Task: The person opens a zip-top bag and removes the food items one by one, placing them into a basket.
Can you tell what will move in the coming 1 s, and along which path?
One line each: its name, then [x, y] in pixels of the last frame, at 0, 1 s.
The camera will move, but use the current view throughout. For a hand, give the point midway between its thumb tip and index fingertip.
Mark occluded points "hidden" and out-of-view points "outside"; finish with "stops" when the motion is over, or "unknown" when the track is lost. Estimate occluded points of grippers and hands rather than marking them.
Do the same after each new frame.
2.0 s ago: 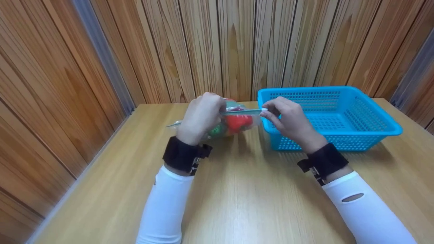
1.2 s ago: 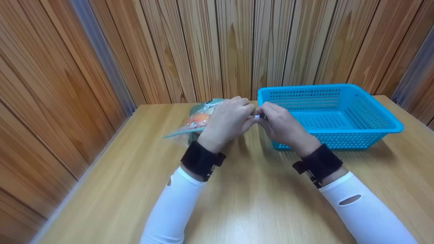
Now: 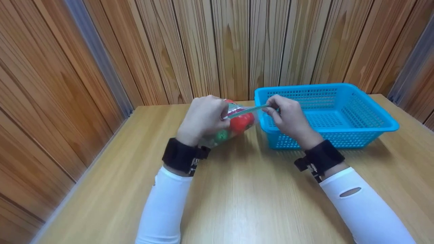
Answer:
yellow-pink peach: [201, 121] [210, 116]
left hand: [229, 120] [194, 110]
right hand: [268, 109] [280, 104]

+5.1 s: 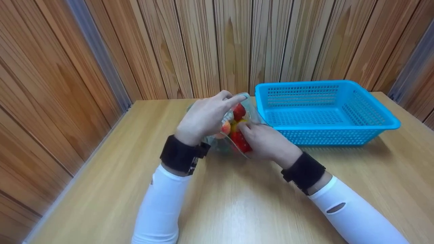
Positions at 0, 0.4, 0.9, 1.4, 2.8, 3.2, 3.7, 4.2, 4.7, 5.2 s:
red bell pepper: [241, 140] [239, 141] [238, 140] [235, 130] [237, 123] [237, 122] [237, 118] [241, 111] [259, 92] [275, 87]
left hand: [239, 116] [239, 115] [237, 115] [236, 116] [239, 111] [236, 111] [232, 114] [235, 112] stops
right hand: [244, 143] [241, 143] [239, 143] [236, 134] [238, 130] [238, 129] [241, 127] [249, 119] [265, 101] [279, 91]

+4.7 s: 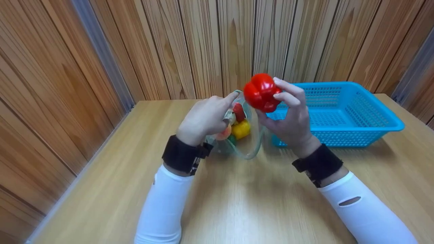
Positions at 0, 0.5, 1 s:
red bell pepper: [262, 93] [279, 88] [286, 112]
right hand: [269, 102] [282, 92] [288, 108]

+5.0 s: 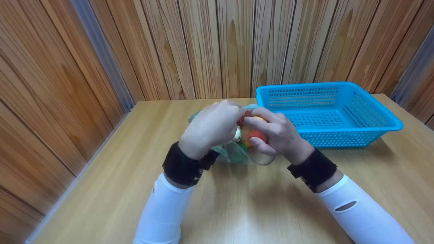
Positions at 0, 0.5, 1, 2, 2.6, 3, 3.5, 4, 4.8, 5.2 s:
yellow-pink peach: [255, 133] [281, 98] [284, 109] [276, 110] stops
left hand: [238, 124] [239, 125] [238, 125] [238, 125] [238, 127] [240, 122] [242, 124] [243, 124] [244, 123] [245, 115]
right hand: [249, 128] [282, 89] [282, 105] [282, 113] [264, 113] [245, 144] [243, 141] [244, 136] [242, 128] [246, 120]

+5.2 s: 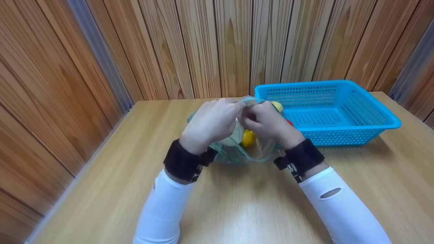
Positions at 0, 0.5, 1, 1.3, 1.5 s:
white garlic bulb: [235, 134] [236, 136] [242, 132] [245, 126] [254, 113]
right hand: [245, 119] [245, 122] [252, 117] [260, 108] [276, 93]

